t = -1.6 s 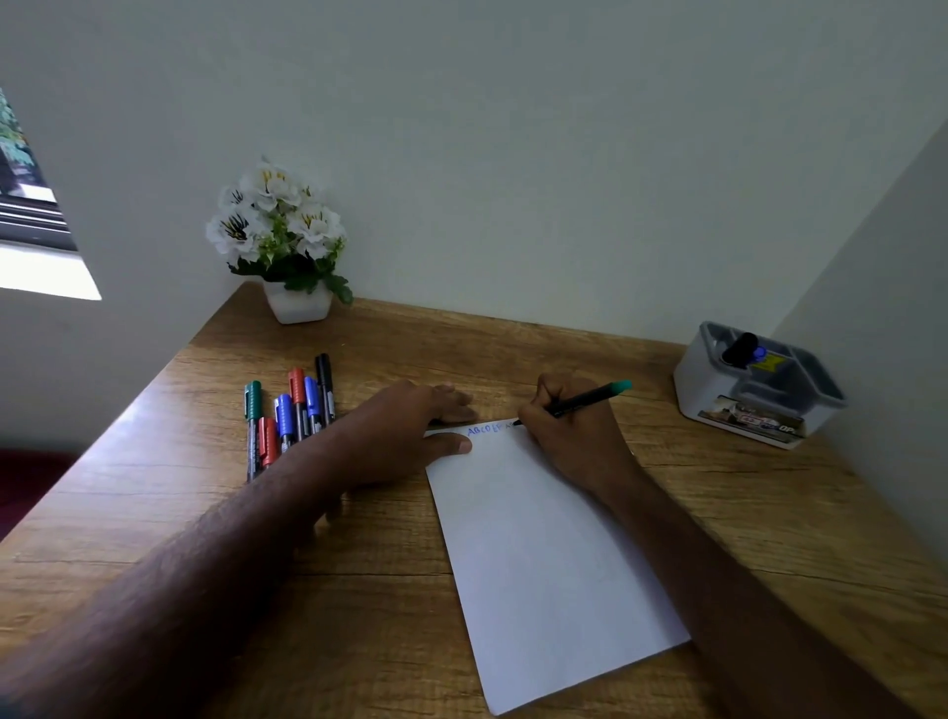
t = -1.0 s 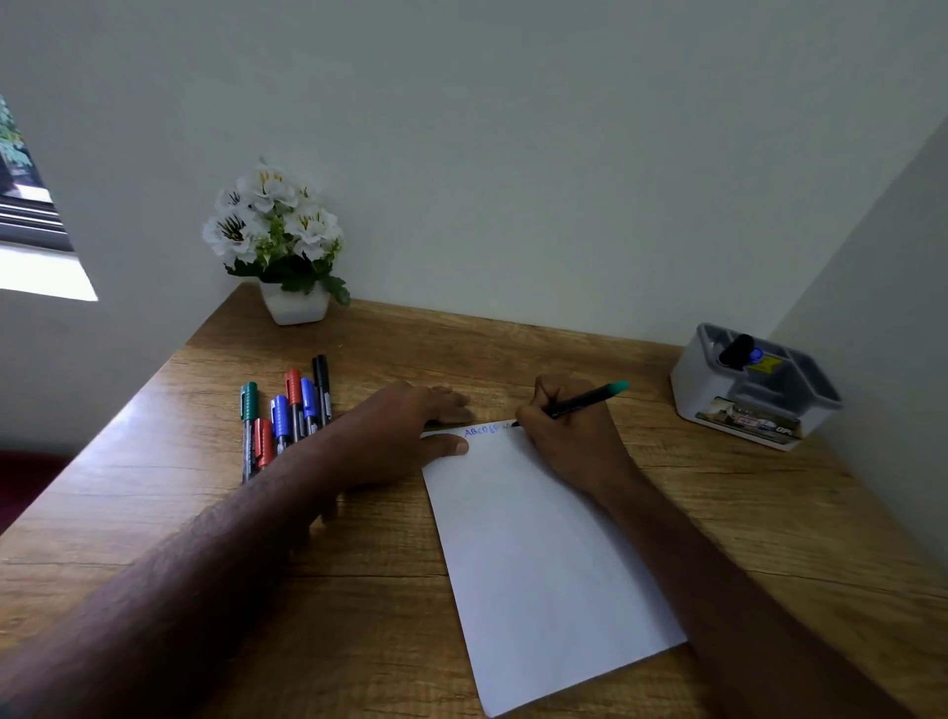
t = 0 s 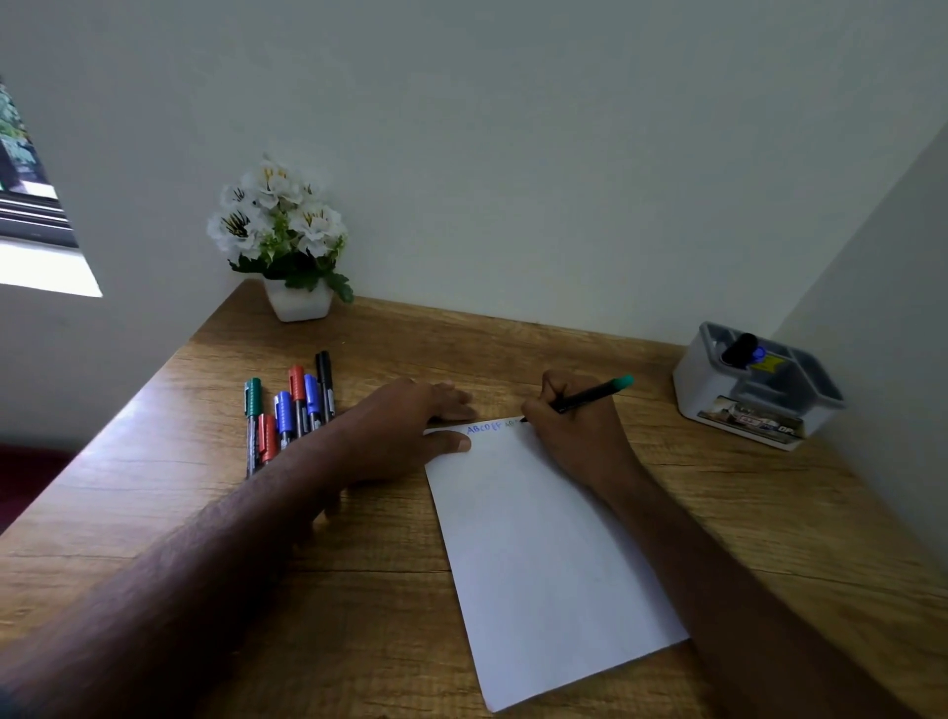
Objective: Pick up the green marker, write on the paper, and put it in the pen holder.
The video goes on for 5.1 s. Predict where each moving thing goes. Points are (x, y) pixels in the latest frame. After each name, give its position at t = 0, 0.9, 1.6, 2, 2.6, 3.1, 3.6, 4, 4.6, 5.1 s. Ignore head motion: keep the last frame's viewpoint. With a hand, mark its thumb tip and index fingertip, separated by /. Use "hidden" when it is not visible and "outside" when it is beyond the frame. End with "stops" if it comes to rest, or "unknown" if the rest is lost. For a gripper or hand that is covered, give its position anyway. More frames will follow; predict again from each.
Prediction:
green marker: (581, 397) (582, 396) (596, 393) (588, 398) (583, 404) (552, 405) (556, 393) (639, 291) (881, 326) (757, 337)
green marker cap: hidden hidden (432, 414) (447, 389) (473, 392) (484, 402) (493, 395) (606, 349) (945, 317) hidden
left hand: (469, 435)/(482, 401) (470, 435)/(483, 399) (433, 417)/(432, 387) (431, 387)/(439, 383) (449, 389)/(471, 383) (460, 399)/(478, 402) (477, 394)/(493, 407) (528, 397)/(545, 384) (708, 387)/(714, 379) (684, 370)/(692, 360)
right hand: (531, 406)/(555, 420) (532, 403)/(552, 416) (541, 402)/(565, 418) (532, 385)/(534, 391) (538, 399)/(538, 406) (503, 405)/(507, 406) (499, 403)/(510, 393) (613, 334)/(597, 307) (905, 320)/(909, 310) (777, 352)/(748, 327)

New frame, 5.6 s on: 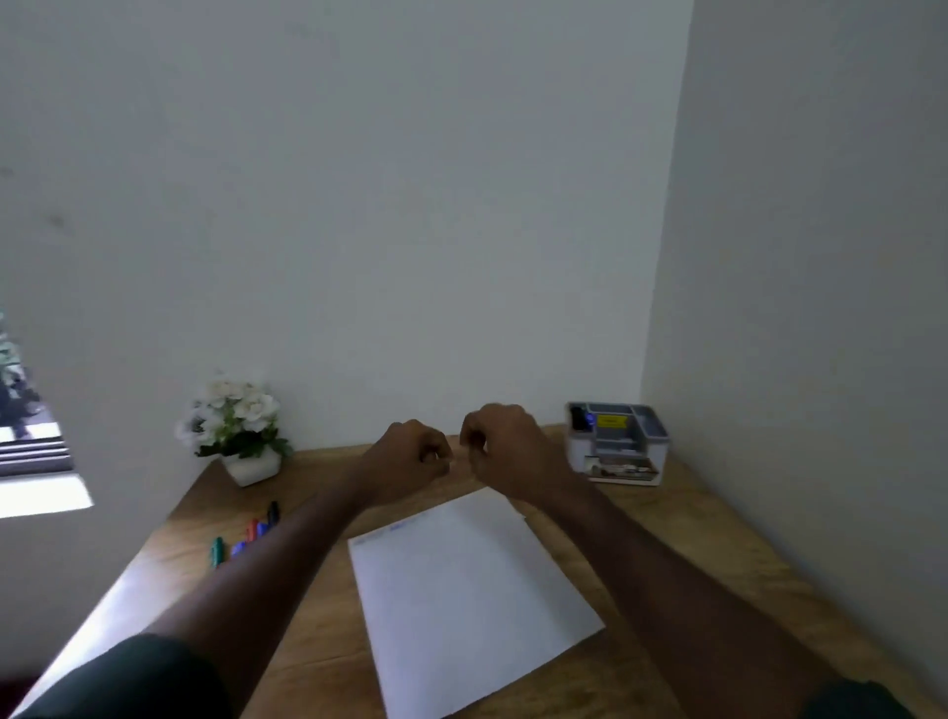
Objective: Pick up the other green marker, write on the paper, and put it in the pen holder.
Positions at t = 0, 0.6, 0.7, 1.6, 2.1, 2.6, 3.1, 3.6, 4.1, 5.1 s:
black marker with a teal end: (273, 516) (273, 516) (273, 516) (386, 467) (470, 449) (500, 481) (497, 485) stops
black marker cap: (273, 511) (273, 511) (273, 511) (360, 495) (348, 500) (384, 509) (394, 526) stops
left hand: (444, 464)/(445, 473) (229, 554)/(224, 567) (227, 561)/(231, 573) (350, 514)/(351, 540) (349, 514)/(349, 542) (395, 534)/(385, 511) (388, 532)/(377, 513) stops
right hand: (483, 448)/(465, 447) (271, 556)/(283, 554) (268, 562)/(284, 554) (354, 461)/(342, 501) (418, 453)/(447, 468) (462, 483)/(455, 491) (457, 496)/(460, 506) stops

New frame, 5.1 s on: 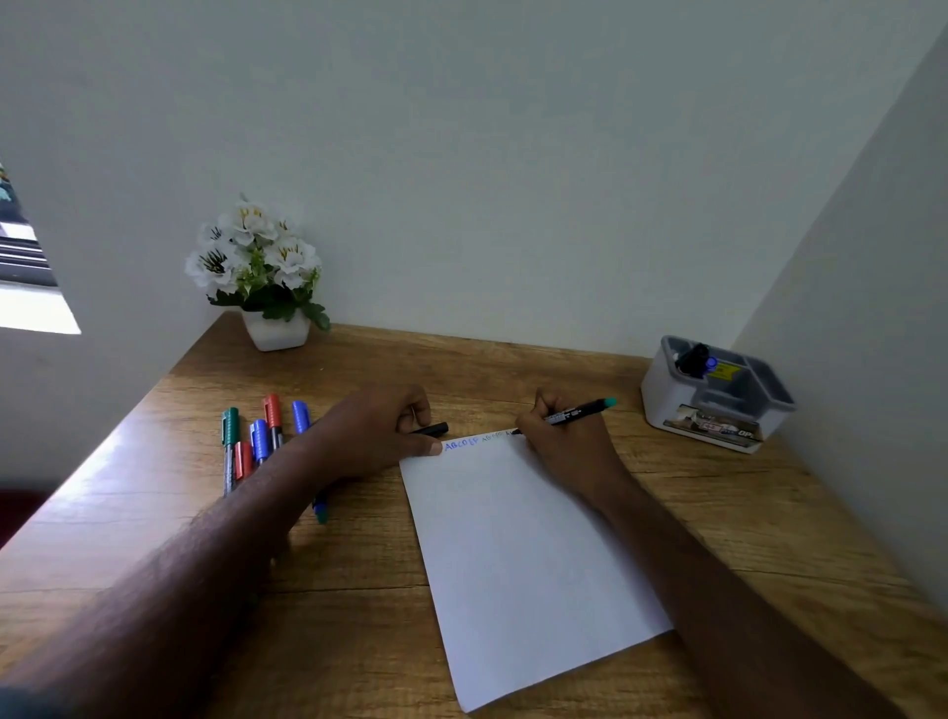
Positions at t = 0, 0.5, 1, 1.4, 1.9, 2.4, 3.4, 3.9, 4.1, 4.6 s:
black marker with a teal end: (566, 415) (568, 415) (572, 416) (574, 415) (573, 412) (575, 412) (594, 407) (571, 417) (566, 419) (540, 424)
black marker cap: (432, 430) (433, 430) (432, 430) (433, 430) (432, 430) (433, 430) (436, 433) (453, 405) (457, 410) (480, 422)
left hand: (442, 445)/(429, 424) (441, 446)/(430, 423) (443, 445)/(430, 423) (441, 445)/(428, 424) (441, 445)/(430, 424) (441, 445)/(428, 425) (438, 444)/(429, 430) (444, 406)/(455, 400) (448, 408)/(461, 406) (465, 413)/(477, 422)
right hand: (525, 420)/(545, 433) (526, 421)/(549, 431) (530, 423)/(550, 434) (530, 419)/(552, 429) (532, 418)/(550, 427) (533, 418)/(548, 427) (550, 399)/(557, 410) (531, 411)/(537, 421) (524, 412)/(534, 426) (495, 421)/(512, 423)

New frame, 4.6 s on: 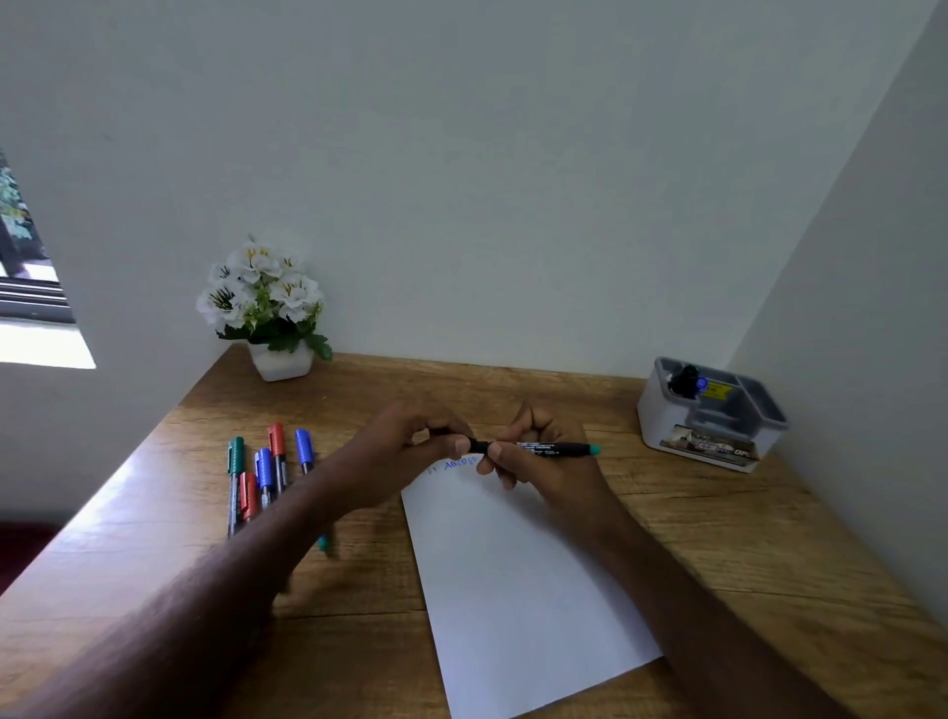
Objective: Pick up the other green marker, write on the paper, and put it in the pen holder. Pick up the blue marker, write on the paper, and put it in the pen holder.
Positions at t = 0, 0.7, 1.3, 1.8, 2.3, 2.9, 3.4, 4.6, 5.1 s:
black marker with a teal end: (533, 448) (531, 414) (665, 353) (716, 359) (700, 365) (682, 372) stops
blue marker: (308, 465) (308, 465) (308, 465) (308, 465) (308, 465) (308, 465) (366, 422) (629, 403) (583, 443)
black marker cap: (476, 446) (486, 422) (717, 376) hidden hidden (688, 362) stops
blue marker cap: (304, 445) (304, 445) (304, 445) (304, 445) (304, 445) (304, 445) (320, 408) (446, 424) (438, 456)
left hand: (461, 438)/(473, 446) (475, 423)/(483, 434) (599, 409)/(581, 416) (652, 407)/(635, 406) (610, 401)/(601, 400) (262, 455)/(252, 477) (281, 451)/(287, 411) (459, 438)/(462, 462) (470, 480)/(477, 447)
right hand: (490, 445)/(506, 447) (487, 427)/(483, 413) (690, 368)/(692, 355) (742, 357)/(728, 343) (721, 361)/(698, 333) (327, 490)/(333, 495) (369, 432)/(376, 445) (613, 378)/(636, 414) (546, 446)/(550, 454)

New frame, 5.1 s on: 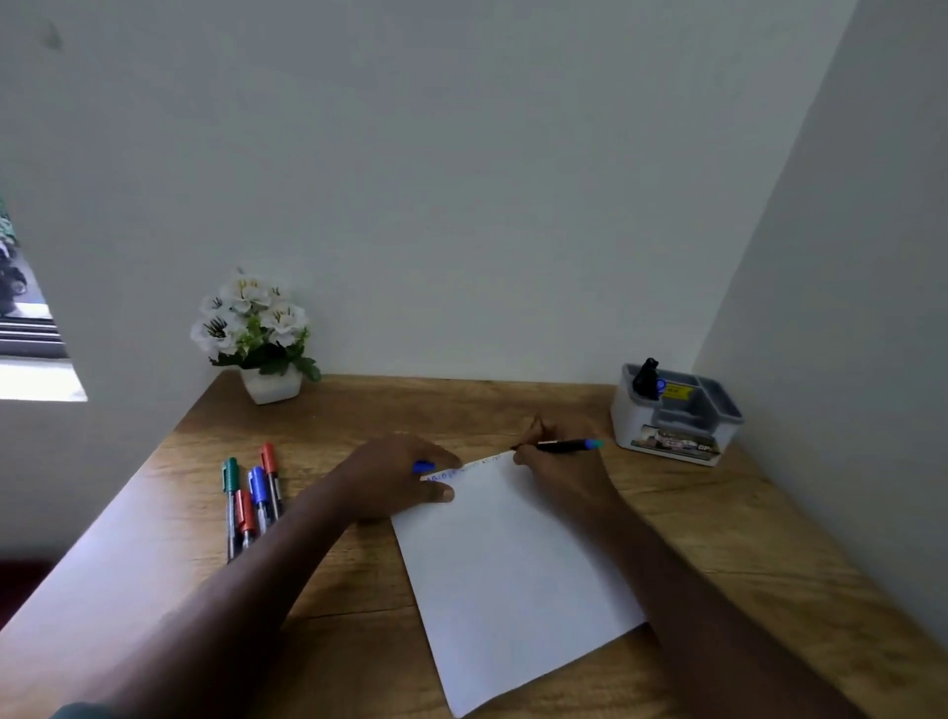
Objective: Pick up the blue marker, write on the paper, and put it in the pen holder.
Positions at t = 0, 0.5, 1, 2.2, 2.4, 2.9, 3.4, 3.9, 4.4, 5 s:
left hand: (454, 486)/(460, 455) (460, 506)/(466, 461) stops
right hand: (524, 450)/(527, 458) (521, 445)/(532, 456) (517, 447)/(535, 458) (521, 444)/(537, 454) (522, 445)/(539, 455) (523, 440)/(544, 452) (523, 440)/(545, 453) (525, 438)/(545, 446) (525, 435)/(544, 447) (528, 436)/(551, 444)

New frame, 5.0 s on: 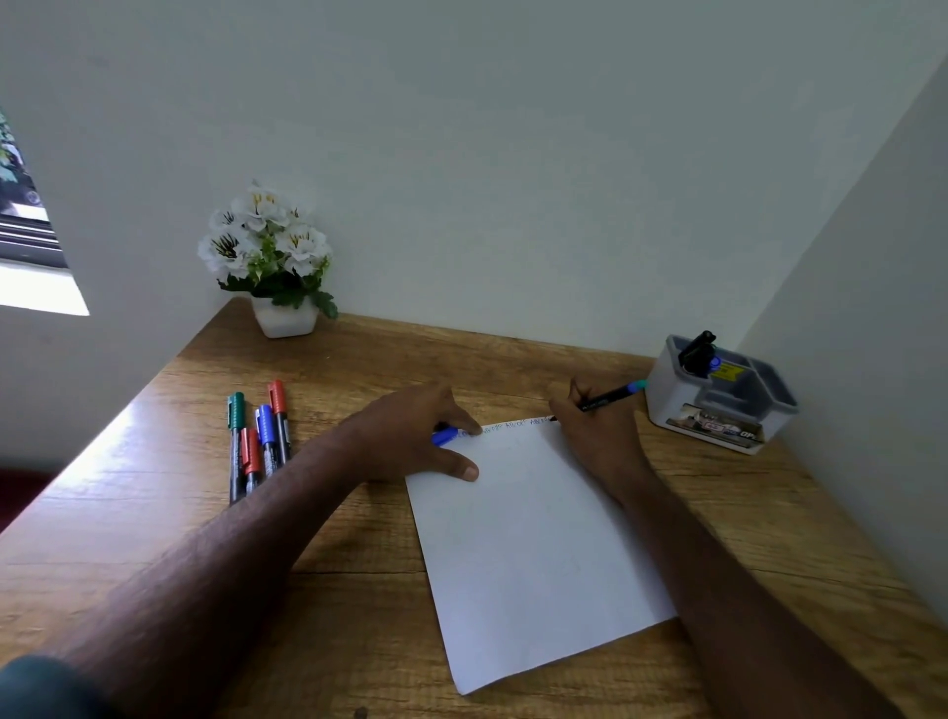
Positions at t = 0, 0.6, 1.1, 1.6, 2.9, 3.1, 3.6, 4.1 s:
blue marker: (601, 400) (617, 399) (584, 416) (578, 416) (620, 350) (668, 317) (901, 376) (848, 393)
blue marker cap: (444, 436) (445, 434) (441, 427) (470, 400) (581, 392) (691, 385) outside hidden
left hand: (482, 465)/(488, 418) (481, 466)/(484, 413) (449, 432)/(452, 425) (472, 409)/(484, 407) (523, 411)/(525, 415) (583, 396)/(573, 400) (732, 411)/(723, 417) (718, 407)/(702, 408)
right hand: (559, 403)/(587, 414) (571, 394)/(592, 411) (545, 416)/(543, 416) (530, 413)/(527, 411) (576, 359)/(564, 366) (647, 355)/(624, 347) (908, 373)/(894, 359) (812, 405)/(808, 387)

